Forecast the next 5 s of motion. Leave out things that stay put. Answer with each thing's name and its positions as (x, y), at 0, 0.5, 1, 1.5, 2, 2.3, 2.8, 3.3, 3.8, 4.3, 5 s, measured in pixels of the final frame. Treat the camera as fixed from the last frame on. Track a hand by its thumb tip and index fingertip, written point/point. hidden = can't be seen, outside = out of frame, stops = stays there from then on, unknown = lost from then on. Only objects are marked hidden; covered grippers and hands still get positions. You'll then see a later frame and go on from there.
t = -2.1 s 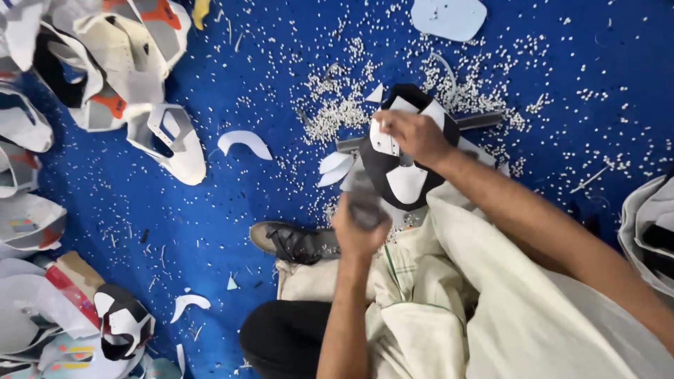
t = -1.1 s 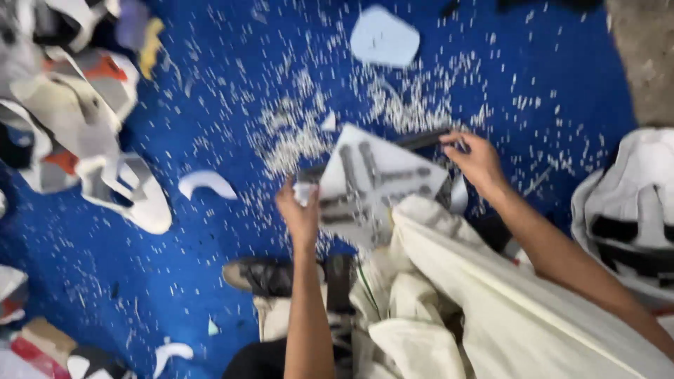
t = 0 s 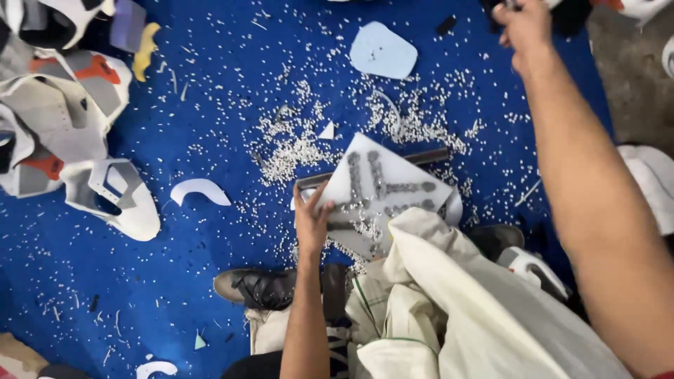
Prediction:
black and white shoe upper: (553, 15) (366, 281) (351, 206) (356, 185) (360, 183) stops
flat metal striking bar with wrapped handle: (335, 303) (335, 303) (335, 303) (335, 303) (335, 303) (336, 296) (313, 284) (355, 233) outside (309, 253) (337, 242)
thin metal hole punch: (512, 5) (379, 219) hidden hidden hidden (374, 164) (366, 182) (368, 177) (369, 172) (369, 161) (367, 174)
white square punching board: (381, 194) (356, 214) stops
left hand: (333, 200)/(323, 181) (284, 270)/(303, 220) (328, 191)/(323, 179) (341, 229)/(350, 212) (376, 250)/(376, 223) (352, 317)/(322, 284) (340, 324)/(306, 294) (370, 278)/(353, 269) (353, 328)/(303, 315) (360, 285)/(336, 280) (370, 265)/(348, 253)
right hand: (499, 5)/(498, 3) (375, 230)/(375, 226) (378, 197)/(375, 171) (405, 197)/(377, 184) (401, 192)/(383, 182) (369, 174)/(367, 173) (364, 187)/(365, 188) (368, 201)/(355, 187) (366, 177)/(362, 181) (365, 162)/(361, 166) (369, 171)/(357, 170)

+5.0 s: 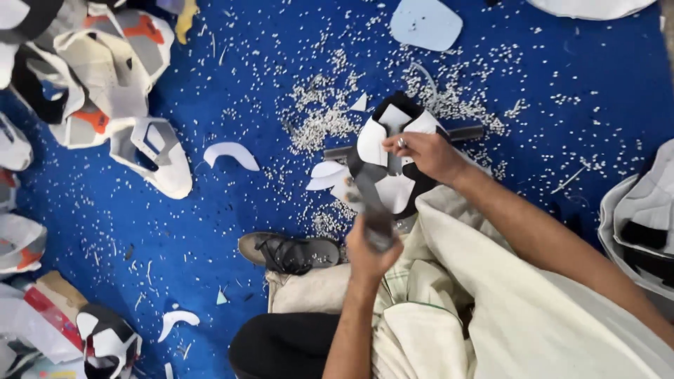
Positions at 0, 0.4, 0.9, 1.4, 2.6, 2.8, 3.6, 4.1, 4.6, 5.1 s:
flat metal striking bar with wrapped handle: (369, 202) (331, 275) (330, 210) (360, 205) (337, 207) (278, 342) (361, 198) (358, 190) (352, 189) (355, 178)
thin metal hole punch: (400, 144) (406, 115) (412, 108) (434, 96) (382, 142) (379, 143) (384, 139) (385, 123) (385, 119) (369, 129)
left hand: (395, 234)/(374, 221) (395, 243)/(368, 231) (389, 250)/(356, 232) (382, 243)/(363, 239) (372, 251)/(349, 244) (369, 273)/(339, 263) (381, 237)/(362, 231) (380, 232)/(362, 225) (377, 227)/(357, 223) (373, 224)/(351, 214)
right hand: (402, 141)/(389, 140) (402, 116)/(400, 121) (410, 100)/(404, 110) (428, 91)/(423, 95) (375, 149)/(371, 149) (375, 149)/(370, 150) (378, 143)/(373, 140) (382, 128)/(375, 128) (379, 124)/(374, 124) (376, 123)/(374, 121)

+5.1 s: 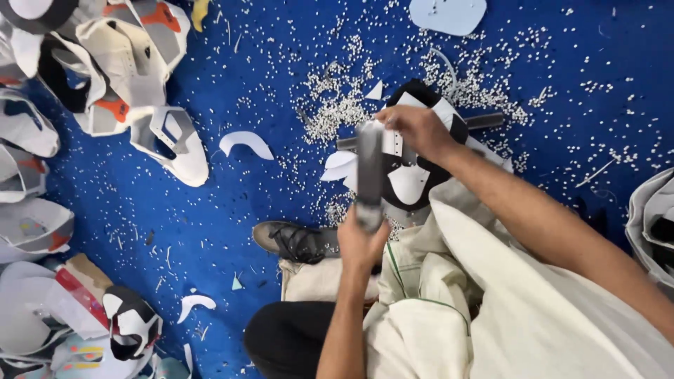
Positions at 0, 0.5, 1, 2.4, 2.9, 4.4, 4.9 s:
white and grey shoe upper with blue stripes: hidden outside outside (407, 142) (410, 130) (417, 142) (417, 142)
flat metal striking bar with wrapped handle: (369, 174) (364, 265) (364, 265) (364, 265) (364, 265) (334, 226) (379, 198)
thin metal hole punch: (383, 123) (528, 108) outside hidden hidden (414, 154) (425, 131)
left hand: (386, 220)/(365, 209) (366, 206)/(342, 196) (306, 139)/(312, 129) (387, 197)/(405, 175) (378, 180)/(393, 157) (366, 278)/(320, 246) (402, 244)/(379, 237)
right hand: (390, 117)/(388, 115) (534, 84)/(531, 73) outside (452, 182)/(420, 164) (449, 152)/(433, 137) (420, 160)/(411, 163) (419, 135)/(415, 140)

